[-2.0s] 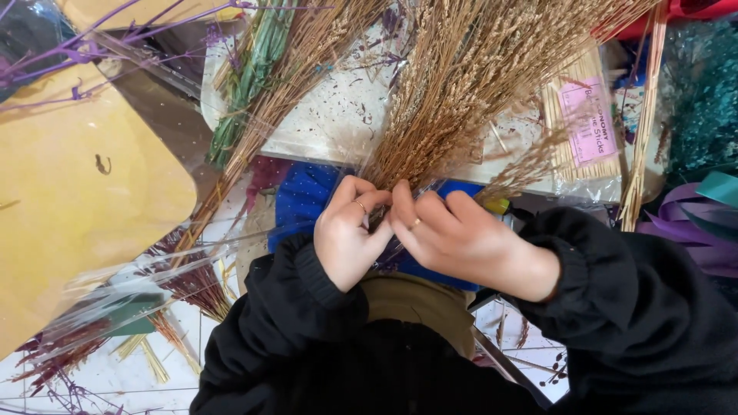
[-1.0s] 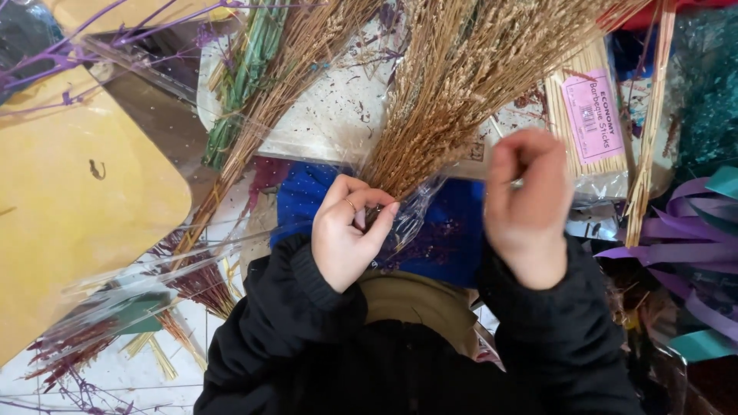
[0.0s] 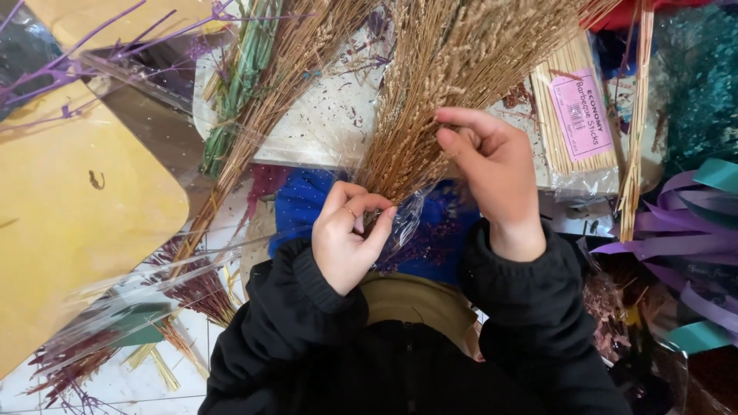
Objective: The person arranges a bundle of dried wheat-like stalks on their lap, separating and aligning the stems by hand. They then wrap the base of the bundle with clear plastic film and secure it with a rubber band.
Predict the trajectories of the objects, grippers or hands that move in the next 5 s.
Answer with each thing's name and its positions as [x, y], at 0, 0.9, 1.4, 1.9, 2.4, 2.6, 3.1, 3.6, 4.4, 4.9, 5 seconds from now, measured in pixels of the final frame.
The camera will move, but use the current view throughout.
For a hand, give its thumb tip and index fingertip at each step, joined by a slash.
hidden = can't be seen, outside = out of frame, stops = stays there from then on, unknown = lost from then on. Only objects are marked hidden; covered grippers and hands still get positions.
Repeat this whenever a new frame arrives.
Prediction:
large bundle of dried golden stalks: [447, 76] [453, 71] [456, 68] [455, 67] [455, 67] [451, 66] [444, 67] [440, 66] stops
small bunch of dried grain sprigs: [464, 190] [464, 186] [458, 191] [497, 182] [616, 138] [515, 153] hidden hidden [428, 208] stops
few thin dried grain sprigs: hidden [388, 127] [350, 137] [355, 133] [350, 133] [345, 133] [311, 121] [329, 130] [383, 128] [421, 127] [420, 127]
left hand: [393, 210]/[390, 207] [383, 185]/[381, 175] [384, 199]/[373, 183] [397, 207]/[368, 188] [397, 207]/[363, 189] [396, 207]/[364, 188] [373, 191]/[346, 177] [366, 199]/[349, 174] [380, 178]/[360, 143] [380, 216]/[379, 200] [377, 214]/[377, 202]
right hand: [440, 135]/[440, 119] [454, 165]/[457, 158] [446, 176]/[447, 145] [553, 121]/[560, 107] [683, 119]/[654, 125] [445, 195]/[447, 188] [414, 200]/[414, 189] [376, 211]/[388, 217] [376, 227]/[380, 207] [381, 219]/[381, 208] [383, 217]/[381, 198]

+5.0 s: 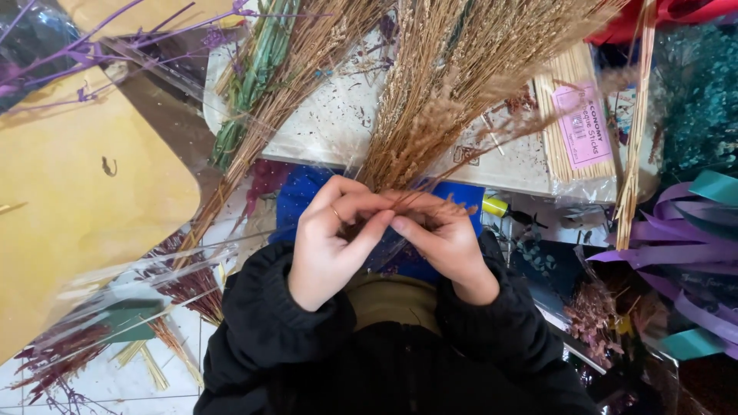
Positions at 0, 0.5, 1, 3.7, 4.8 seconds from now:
small bunch of dried grain sprigs: [441, 211] [456, 201] hidden hidden [506, 172]
left hand: [390, 216]/[391, 205] [382, 211]/[383, 209] [385, 215]/[384, 207] [381, 214]/[386, 186] [382, 215]/[364, 204]
right hand: [393, 220]/[392, 201] [446, 185]/[457, 142] [430, 177]/[447, 170] [679, 169]/[661, 144] [385, 195]/[401, 202]

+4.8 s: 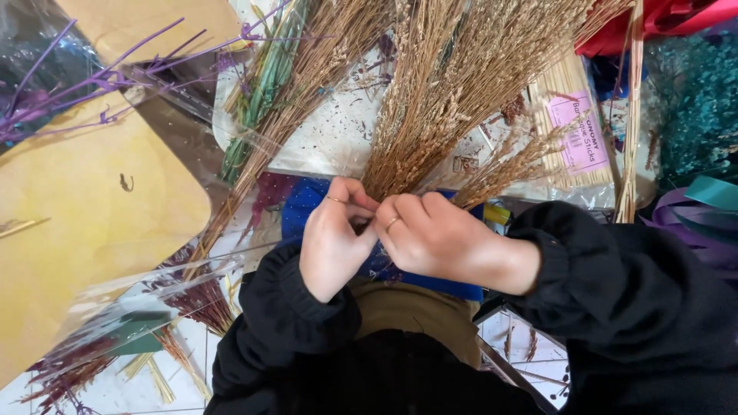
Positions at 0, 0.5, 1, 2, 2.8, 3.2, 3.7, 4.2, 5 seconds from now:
large bundle of dried golden stalks: [454, 81] [455, 82] [453, 83] [442, 88] [426, 94] [423, 96] [423, 96] [419, 99] [406, 103]
clear plastic film: [383, 263] [383, 263] [383, 263] [383, 263] [369, 243] [367, 244] [366, 242] [380, 226] [379, 231]
small bunch of dried grain sprigs: [502, 175] [501, 192] [500, 206] hidden [477, 244] [477, 251] [478, 240] [486, 212] [481, 197]
left hand: [382, 219]/[364, 208] [385, 226]/[376, 207] [386, 222]/[385, 201] [397, 219]/[385, 194] [361, 224]/[350, 215] [349, 223]/[347, 218] [362, 216]/[357, 190] [376, 232]/[357, 240] [378, 256]/[366, 255]
right hand: [384, 198]/[400, 206] [526, 145]/[520, 137] [410, 233]/[398, 212] [503, 178]/[489, 176] [383, 221]/[383, 206] [382, 222]/[382, 207] [373, 262]/[382, 221] [397, 219]/[398, 220] [404, 223]/[396, 218]

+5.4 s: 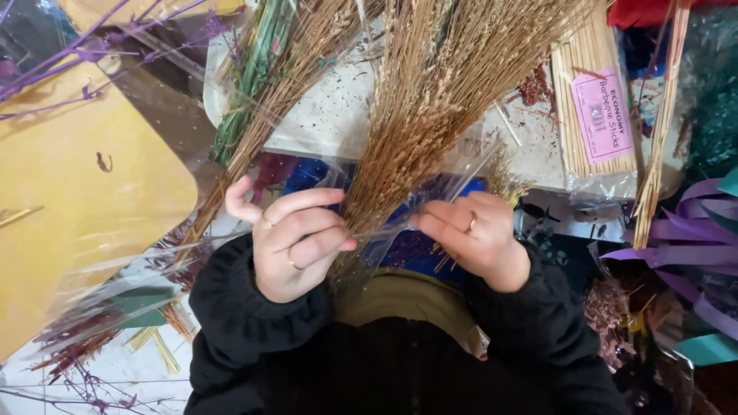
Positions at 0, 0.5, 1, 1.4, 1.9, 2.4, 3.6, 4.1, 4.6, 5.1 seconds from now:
large bundle of dried golden stalks: [434, 83] [435, 76] [448, 62] [459, 61] [529, 106] [509, 87] [492, 94] stops
clear plastic film: [386, 228] [386, 224] [400, 215] [399, 213] [326, 223] [347, 214] [415, 218] [377, 206] stops
small bunch of dried grain sprigs: [498, 184] [483, 178] [475, 184] [487, 187] [536, 170] [582, 155] [587, 183] [538, 242] [426, 244] [426, 235]
few thin dried grain sprigs: hidden hidden hidden hidden hidden hidden [385, 116] [386, 101] [344, 113] [303, 124]
left hand: [367, 233]/[357, 236] [399, 249]/[376, 187] [388, 239]/[376, 240] [375, 240]/[360, 246] [303, 249]/[291, 260] [309, 195]/[298, 185] [371, 220]/[368, 214] [365, 219]/[364, 210] [360, 214]/[360, 214] [372, 236]/[352, 231]
right hand: [429, 226]/[416, 215] [419, 226]/[403, 213] [417, 229]/[403, 224] [418, 236]/[411, 228] [503, 174]/[494, 160] [508, 159]/[510, 161] [505, 192]/[501, 186] [433, 246]/[427, 217] [396, 256]/[393, 196] [398, 238]/[386, 209]

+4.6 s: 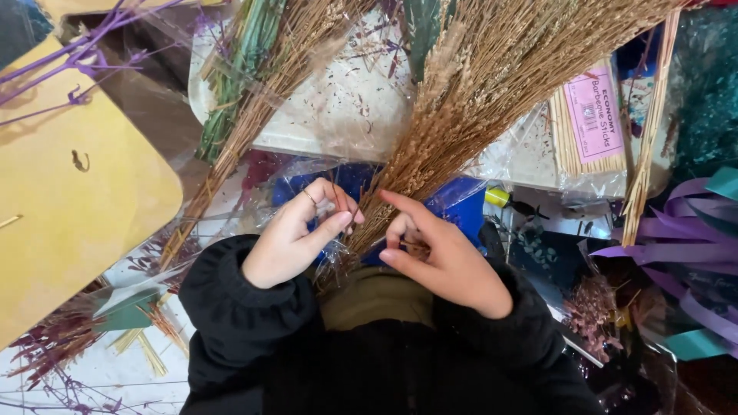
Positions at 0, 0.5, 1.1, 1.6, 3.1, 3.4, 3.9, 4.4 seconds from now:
small bunch of dried grain sprigs: [415, 244] [414, 235] [415, 225] [410, 250] [446, 242] [456, 240] [492, 219] [484, 206]
few thin dried grain sprigs: [330, 110] [288, 121] [292, 129] [285, 131] [283, 120] [286, 114] [293, 112] [294, 112]
left hand: [347, 214]/[347, 214] [360, 236]/[339, 232] [358, 237]/[338, 236] [357, 234]/[336, 235] [358, 232]/[346, 224] [362, 238]/[345, 224] [360, 223]/[342, 215] [353, 212]/[339, 209]
right hand: [384, 257]/[381, 196] [386, 238]/[374, 209] [389, 219]/[385, 213] [384, 242]/[385, 230] [445, 205]/[435, 203] [467, 219]/[459, 214] [381, 253]/[362, 231] [357, 231]/[357, 226]

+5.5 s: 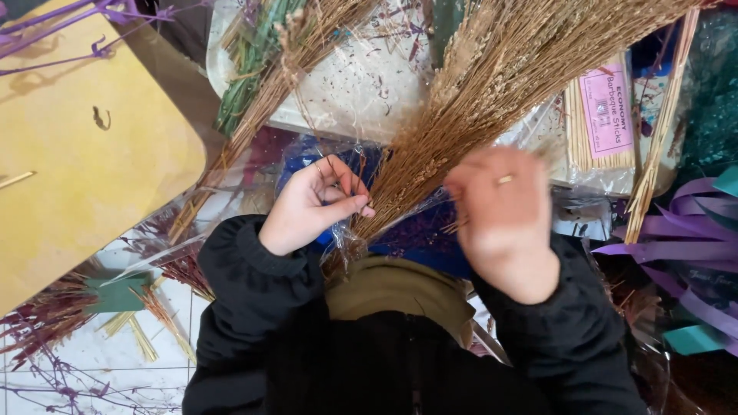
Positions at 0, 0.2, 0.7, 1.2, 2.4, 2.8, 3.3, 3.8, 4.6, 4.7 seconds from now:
small bunch of dried grain sprigs: [536, 161] [421, 224] [426, 220] [424, 218] [432, 222] [439, 223] [518, 215] [520, 202] [506, 201] [505, 200]
few thin dried grain sprigs: [300, 92] [298, 98] [292, 112] [303, 106] [443, 131] [369, 110] [371, 105] [363, 104] hidden hidden
left hand: [363, 203]/[350, 194] [366, 208]/[350, 198] [370, 215]/[354, 205] [372, 219]/[360, 204] [378, 230]/[379, 213] [376, 234]/[373, 228] [377, 227]/[376, 222] stops
right hand: [447, 173]/[443, 176] [396, 218]/[395, 200] [388, 215]/[390, 212] [382, 213]/[388, 210] [388, 217]/[391, 214] [395, 220]/[406, 229] [434, 229]/[434, 225] [395, 218]/[393, 219] [455, 187]/[459, 190] [486, 181]/[484, 179]

